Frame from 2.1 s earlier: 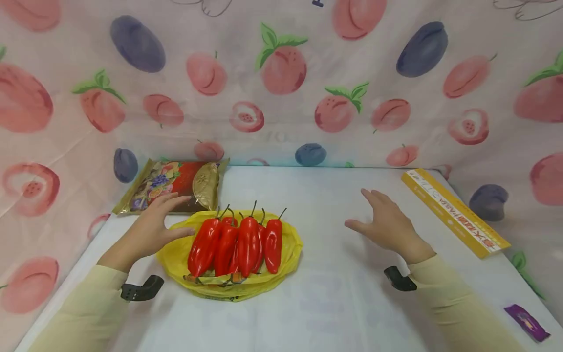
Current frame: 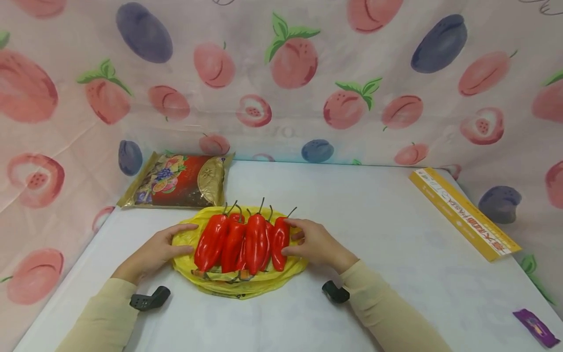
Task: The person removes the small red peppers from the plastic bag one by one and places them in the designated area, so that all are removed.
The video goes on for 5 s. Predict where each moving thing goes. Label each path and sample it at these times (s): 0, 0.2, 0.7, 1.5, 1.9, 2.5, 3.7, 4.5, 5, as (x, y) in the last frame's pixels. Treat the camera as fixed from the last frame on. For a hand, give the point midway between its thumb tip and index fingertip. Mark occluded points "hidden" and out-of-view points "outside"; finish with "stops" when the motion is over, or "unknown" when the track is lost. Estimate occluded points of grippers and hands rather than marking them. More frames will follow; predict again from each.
red pepper: (281, 242) (281, 243) (280, 242) (281, 237) (287, 224) (325, 211) (396, 224) (421, 230) (427, 235)
right hand: (282, 236) (281, 236) (276, 233) (277, 225) (286, 211) (323, 199) (393, 214) (416, 218) (422, 222)

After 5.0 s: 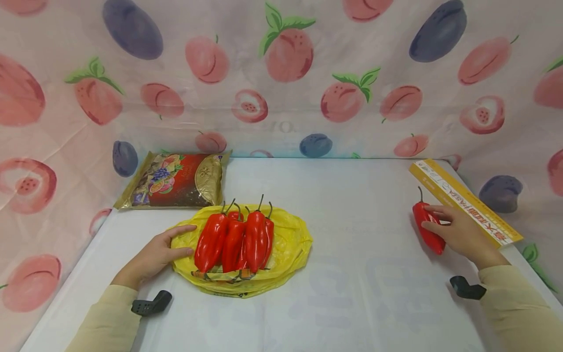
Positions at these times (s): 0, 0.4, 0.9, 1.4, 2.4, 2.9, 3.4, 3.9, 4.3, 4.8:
right hand: (423, 215) (426, 219) (432, 221) (434, 222) (402, 207) (352, 211) (312, 217) (275, 222) (258, 225) (253, 224)

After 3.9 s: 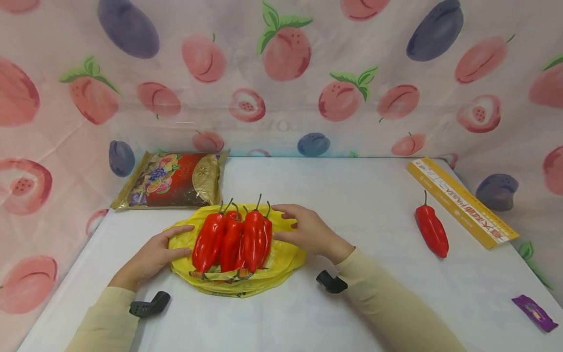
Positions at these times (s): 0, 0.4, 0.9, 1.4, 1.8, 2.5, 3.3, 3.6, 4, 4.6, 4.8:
red pepper: (254, 241) (254, 241) (253, 240) (254, 240) (253, 239) (266, 224) (320, 212) (342, 216) (359, 220) (369, 223) (368, 226)
right hand: (273, 221) (256, 225) (251, 224) (249, 225) (249, 222) (269, 202) (321, 193) (343, 198) (359, 202) (366, 206) (366, 209)

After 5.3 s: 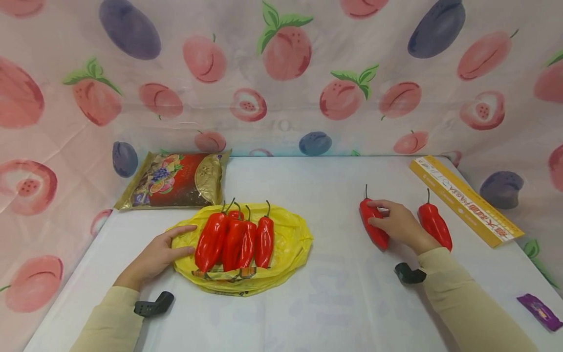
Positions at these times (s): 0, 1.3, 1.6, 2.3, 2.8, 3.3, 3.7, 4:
red pepper: (374, 224) (382, 209) (382, 207) (388, 206) stops
right hand: (370, 213) (379, 200) (379, 198) (385, 196) (386, 200) (390, 197) (407, 198) (424, 207)

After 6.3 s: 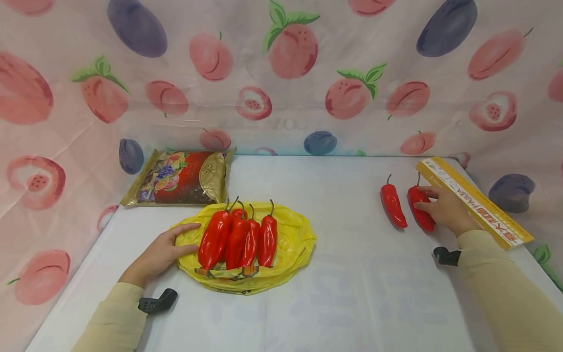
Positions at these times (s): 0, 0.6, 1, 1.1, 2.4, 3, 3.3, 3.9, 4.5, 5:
red pepper: (236, 243) (236, 243) (236, 243) (236, 243) (236, 243) (235, 244) (235, 244) (235, 242) (253, 219) (288, 202)
right hand: (418, 197) (414, 188) (370, 194) (364, 195) (249, 225) (234, 228) (232, 230) (232, 228) (252, 204) (290, 182)

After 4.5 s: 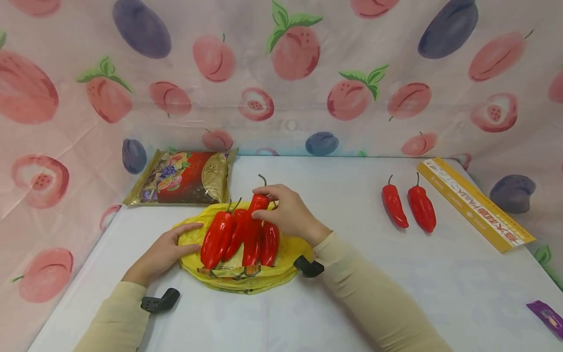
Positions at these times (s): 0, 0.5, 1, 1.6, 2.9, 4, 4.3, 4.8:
red pepper: (255, 219) (290, 202) (338, 200) (362, 207) stops
right hand: (254, 204) (292, 182) (337, 178) (360, 186) (361, 188) (365, 190) (369, 187) (372, 188)

